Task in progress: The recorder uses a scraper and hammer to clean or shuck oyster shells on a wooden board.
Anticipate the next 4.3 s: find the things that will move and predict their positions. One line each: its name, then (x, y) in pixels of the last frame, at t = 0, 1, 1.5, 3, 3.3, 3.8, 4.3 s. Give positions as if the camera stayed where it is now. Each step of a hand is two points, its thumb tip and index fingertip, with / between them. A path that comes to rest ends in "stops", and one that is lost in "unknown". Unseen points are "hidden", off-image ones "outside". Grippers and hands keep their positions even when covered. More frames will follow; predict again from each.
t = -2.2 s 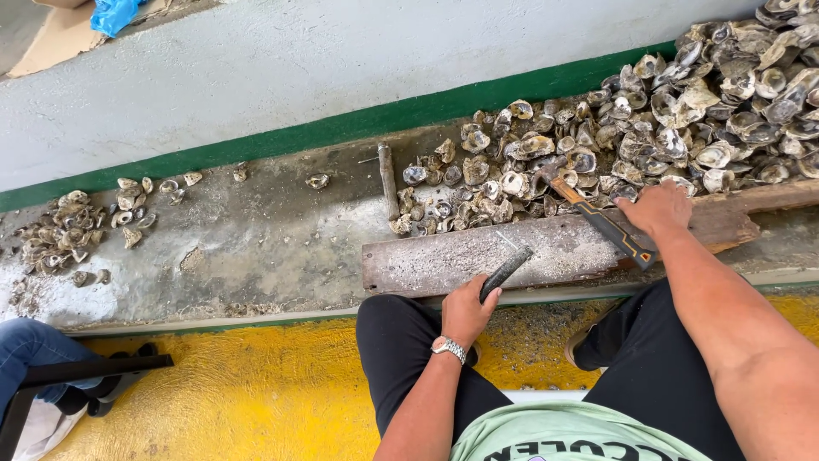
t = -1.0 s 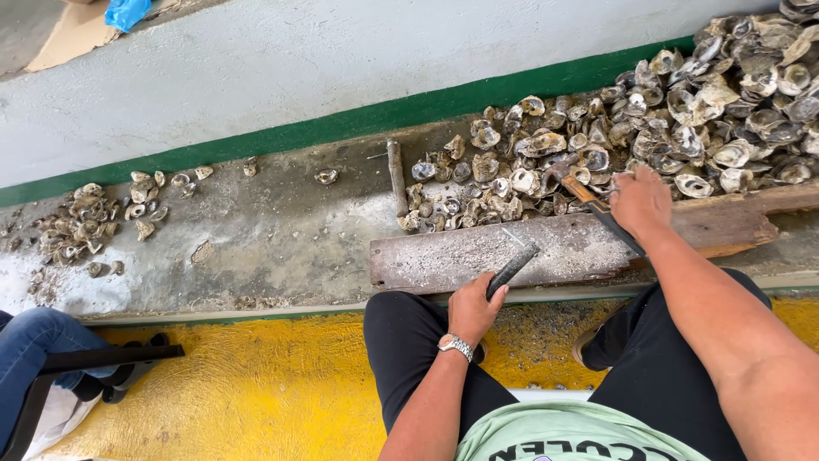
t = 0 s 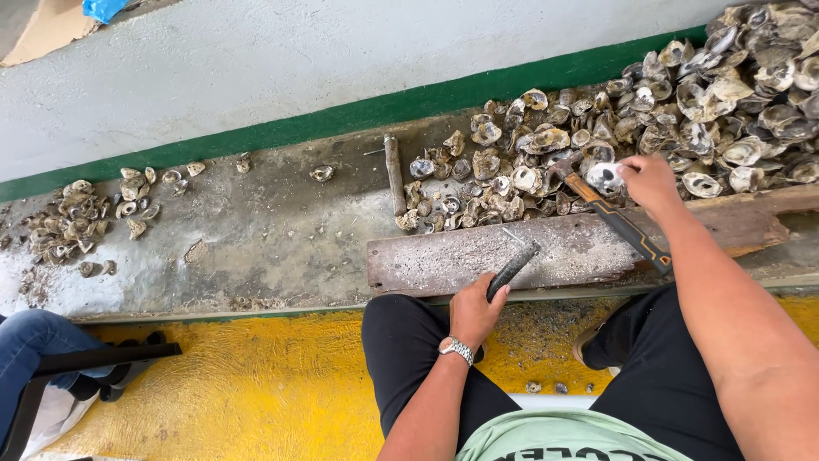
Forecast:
hammer with orange and black handle: (612, 215) (612, 215) (612, 215) (612, 215) (612, 215) (612, 209) (595, 222)
dark stick tool with a nail: (513, 266) (509, 265) (515, 264) (519, 265) (495, 253) (487, 249) (508, 265)
small pale oyster shell: hidden hidden hidden (462, 193) (533, 208) (532, 254) (532, 254)
left hand: (507, 288)/(496, 279) (506, 286)/(495, 277) (510, 284)/(500, 283) (513, 286)/(503, 284) (498, 273)/(490, 273) (484, 276)/(485, 267) (500, 288)/(506, 285)
right hand: (620, 169)/(620, 166) (625, 176)/(617, 169) (547, 183)/(542, 181) (471, 190)/(469, 187) (539, 206)/(535, 202) (606, 226)/(619, 207) (596, 255)/(600, 245)

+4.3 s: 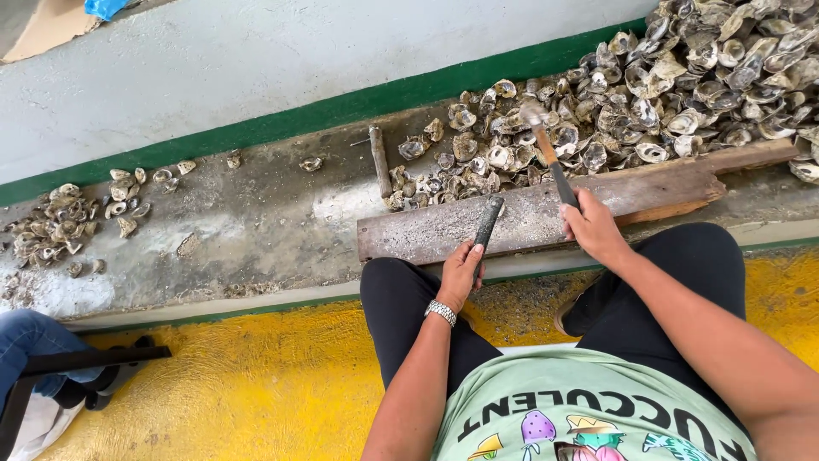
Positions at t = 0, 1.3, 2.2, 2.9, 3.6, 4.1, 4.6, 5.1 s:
hammer with orange and black handle: (559, 177) (565, 225) (544, 249) (551, 252) (554, 253) (562, 240) (551, 249) (551, 248)
left hand: (479, 246)/(485, 246) (482, 247)/(487, 251) (486, 248)/(489, 259) (489, 247)/(487, 263) (492, 249)/(492, 262) (490, 245)/(488, 260) (489, 244)/(491, 255) (492, 243)/(495, 256)
right hand: (563, 209)/(566, 202) (564, 247)/(559, 245) (553, 279)/(542, 271) (561, 278)/(548, 271) (566, 281)/(552, 276) (571, 275)/(558, 264) (561, 271)/(548, 265) (561, 274)/(548, 273)

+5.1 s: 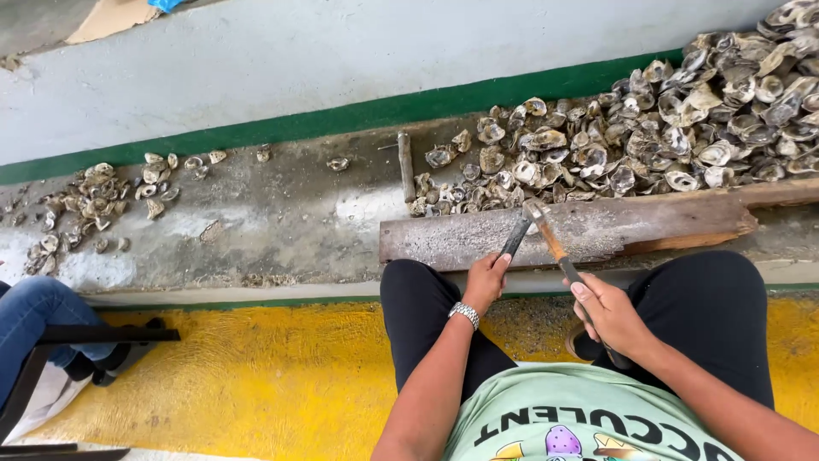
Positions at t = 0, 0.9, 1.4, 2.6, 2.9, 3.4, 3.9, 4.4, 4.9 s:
hammer with orange and black handle: (566, 264) (579, 257) (593, 266) (580, 260) (576, 257) (577, 253) (565, 248) (582, 236) (567, 249)
dark stick tool with a nail: (516, 237) (515, 239) (516, 241) (505, 237) (508, 237) (506, 233) (503, 233) (503, 236) (497, 234)
left hand: (507, 256)/(509, 268) (508, 258)/(507, 274) (509, 260)/(507, 276) (498, 254)/(503, 260) (500, 255)/(503, 262) (498, 252)/(501, 264) (497, 251)/(500, 261) stops
right hand: (576, 288)/(562, 288) (588, 289)/(573, 280) (597, 286)/(576, 277) (582, 288)/(577, 278) (577, 282)/(582, 261) (576, 269)/(583, 248) (571, 273)/(581, 263) (581, 257)/(589, 256) (565, 264)/(570, 276)

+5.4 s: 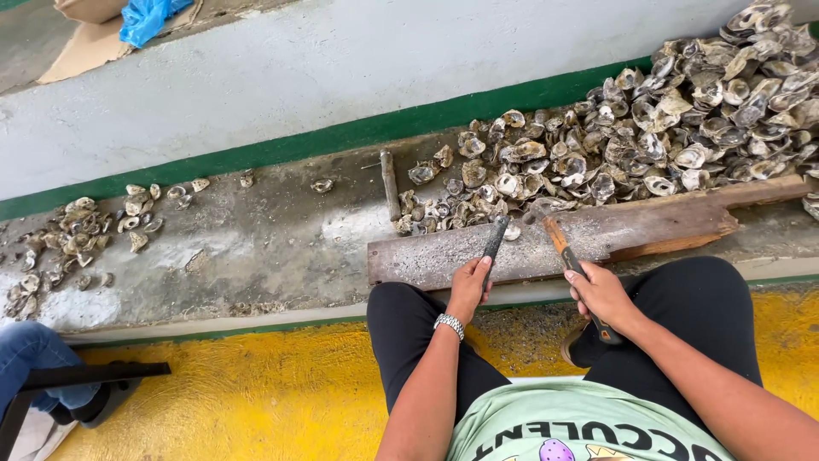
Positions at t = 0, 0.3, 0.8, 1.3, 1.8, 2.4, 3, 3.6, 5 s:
hammer with orange and black handle: (571, 259) (571, 259) (571, 255) (565, 262) (558, 261) (570, 264) (565, 257) (575, 219) (589, 231)
dark stick tool with a nail: (494, 242) (498, 244) (498, 244) (498, 245) (500, 244) (500, 245) (500, 245) (498, 244) (517, 253)
small pale oyster shell: (511, 232) (511, 232) (511, 232) (511, 232) (511, 232) (511, 232) (511, 232) (526, 218) hidden
left hand: (488, 259)/(494, 266) (490, 260)/(496, 269) (490, 262)/(494, 275) (493, 264)/(493, 277) (492, 262)/(494, 276) (492, 264)/(495, 276) (491, 265)/(495, 277) (487, 260)/(495, 269) (506, 268)/(507, 285)
right hand: (568, 273)/(569, 282) (568, 273)/(570, 284) (572, 276)/(573, 270) (566, 284)/(569, 264) (569, 276)/(577, 265) (567, 284)/(572, 269) (568, 274)/(577, 271) (570, 227)/(582, 218) (566, 196)/(571, 191)

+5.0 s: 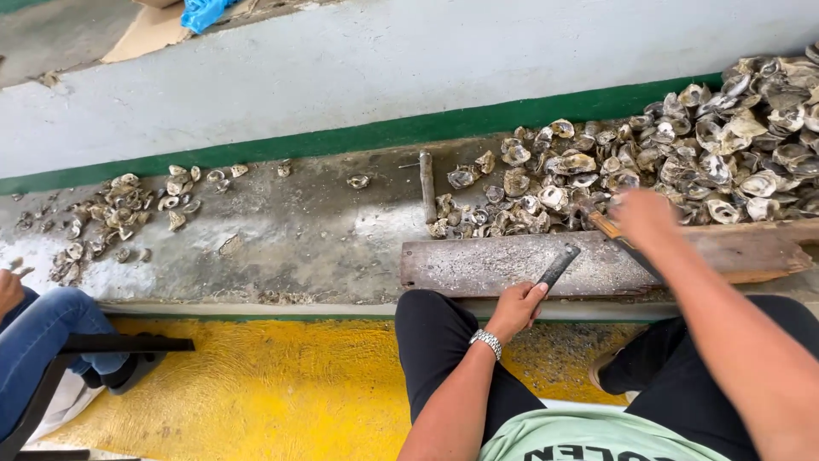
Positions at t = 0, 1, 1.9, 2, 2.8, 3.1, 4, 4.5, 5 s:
hammer with orange and black handle: (632, 248) (632, 248) (632, 248) (632, 248) (632, 248) (634, 247) (621, 269) (603, 285) (608, 283)
dark stick tool with a nail: (557, 269) (541, 253) (486, 242) (486, 243) (486, 239) (489, 242) (527, 257) stops
left hand: (543, 284)/(542, 301) (535, 275)/(533, 289) (490, 263)/(498, 274) (490, 263)/(498, 274) (489, 260)/(498, 272) (491, 262)/(498, 274) (516, 272)/(528, 285) stops
right hand: (615, 214)/(622, 209) (568, 232)/(563, 239) (499, 198)/(496, 187) (499, 202)/(498, 186) (554, 243)/(553, 239) (591, 253)/(598, 231) (630, 302)/(619, 294) (614, 313)/(603, 313) (619, 310)/(609, 313)

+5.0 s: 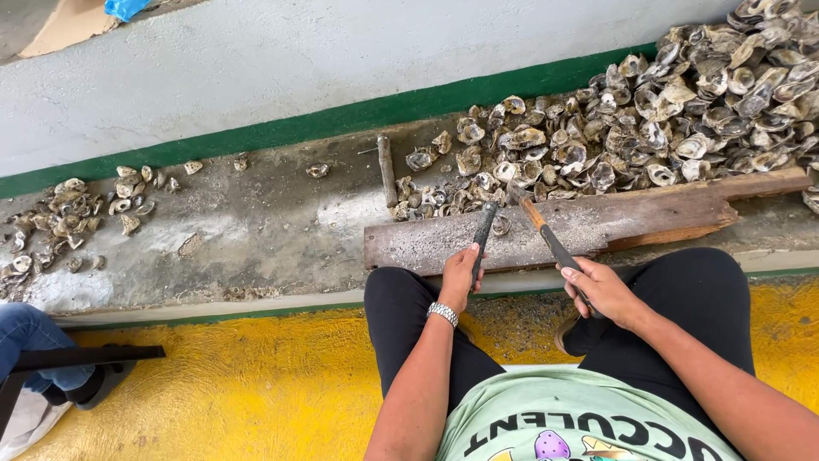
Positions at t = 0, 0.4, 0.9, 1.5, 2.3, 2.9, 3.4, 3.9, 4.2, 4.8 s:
right hand: (564, 272)/(557, 276) (564, 273)/(551, 268) (556, 284)/(543, 277) (558, 281)/(543, 272) (566, 285)/(553, 272) (560, 285)/(548, 272) (556, 281)/(548, 263) (559, 282)/(551, 270) (557, 279)/(552, 275) (560, 279)/(547, 262)

